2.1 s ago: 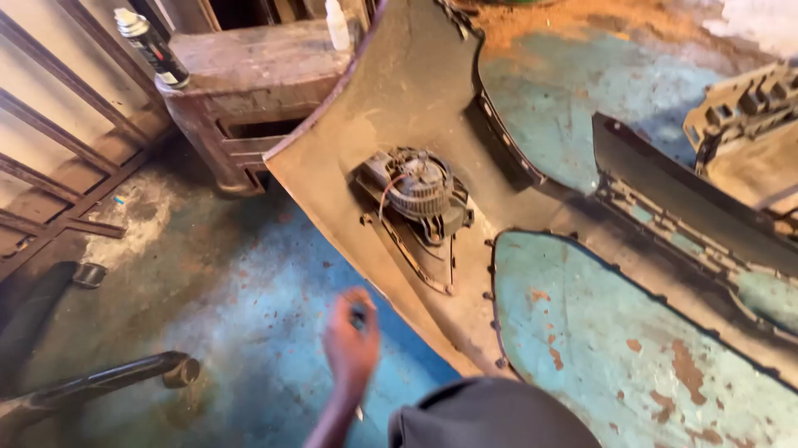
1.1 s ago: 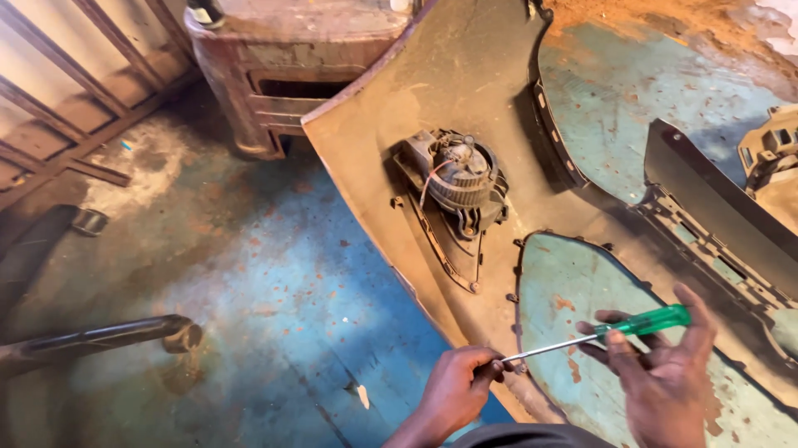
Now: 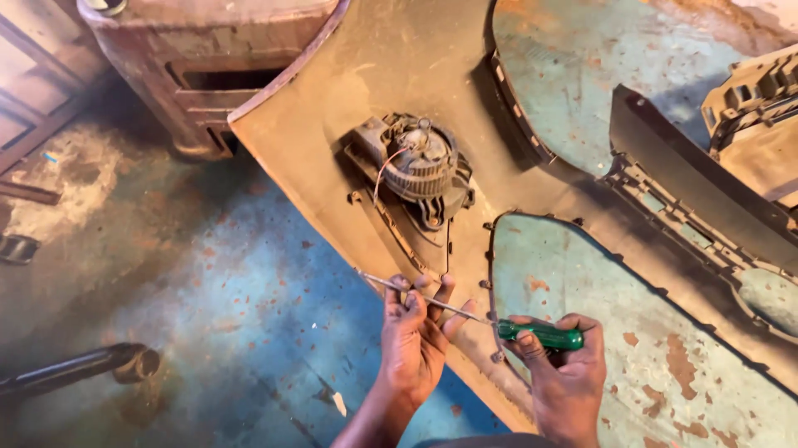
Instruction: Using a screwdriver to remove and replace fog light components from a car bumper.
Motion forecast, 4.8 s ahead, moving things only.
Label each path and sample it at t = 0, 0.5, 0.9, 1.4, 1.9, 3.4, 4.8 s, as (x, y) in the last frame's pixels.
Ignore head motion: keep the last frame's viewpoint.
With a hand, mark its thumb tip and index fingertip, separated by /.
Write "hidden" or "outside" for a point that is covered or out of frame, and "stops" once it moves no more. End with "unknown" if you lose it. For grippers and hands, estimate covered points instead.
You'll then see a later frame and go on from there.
green-handled screwdriver: (501, 327) (499, 331) (500, 338) (491, 341) (487, 343) (490, 196) (431, 164)
left hand: (417, 291)/(405, 286) (422, 300)/(411, 293) (438, 307)/(430, 306) (436, 315)/(436, 315) (460, 324)/(457, 321) (395, 305)/(367, 284) (396, 306)/(369, 283)
right hand: (530, 334)/(560, 325) (520, 334)/(551, 331) (522, 332)/(540, 336) (504, 361)/(527, 367) (505, 351)/(532, 344) (494, 197)/(530, 161) (463, 142)/(457, 155)

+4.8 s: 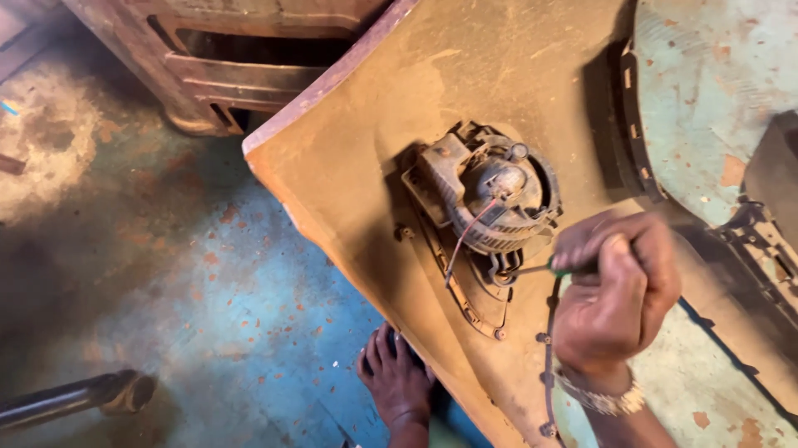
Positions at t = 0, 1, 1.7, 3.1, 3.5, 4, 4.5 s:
green-handled screwdriver: (557, 266) (566, 271) (566, 269) (555, 286) (563, 290) (688, 206) (648, 209)
right hand: (624, 251)/(606, 266) (594, 301)/(605, 276) (597, 312)/(586, 273) (572, 319)/(562, 285) (579, 327)/(549, 288) (709, 191)/(747, 162) (656, 205)/(669, 181)

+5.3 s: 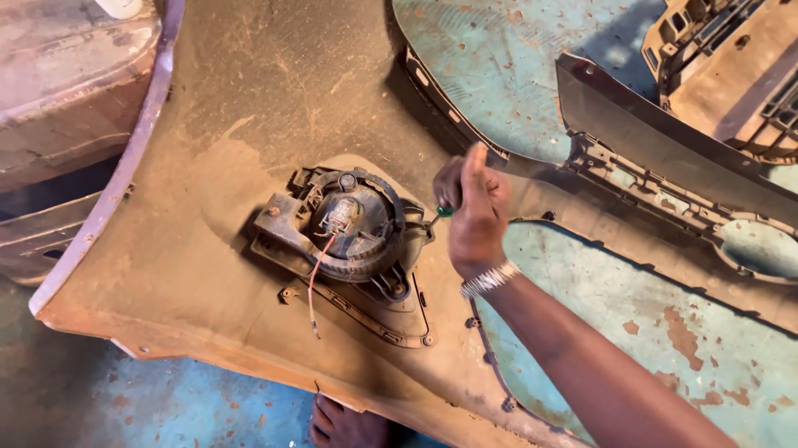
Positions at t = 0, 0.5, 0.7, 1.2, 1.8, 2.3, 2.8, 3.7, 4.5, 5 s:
green-handled screwdriver: (445, 209) (460, 206) (444, 217) (445, 216) (447, 213) (449, 221) (438, 223) (433, 221) (435, 218) (426, 208)
right hand: (480, 155)/(455, 193) (474, 202)/(486, 200) (464, 204)/(451, 195) (458, 209)/(433, 205) (452, 206)/(463, 192) (441, 201)/(466, 205) (427, 219)/(467, 212) (457, 214)/(441, 216) (441, 206)/(475, 213) (429, 216)/(434, 198)

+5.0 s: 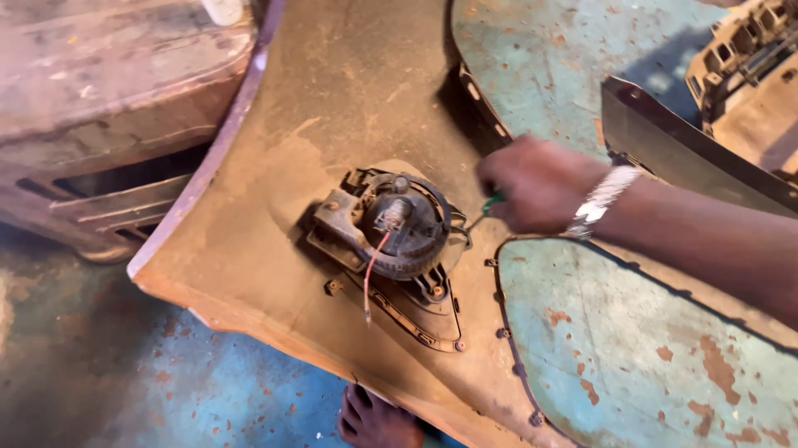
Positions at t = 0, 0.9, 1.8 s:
green-handled screwdriver: (491, 204) (379, 101) (413, 81)
right hand: (494, 211)/(500, 195) (372, 73)/(374, 30) (421, 37)/(425, 15)

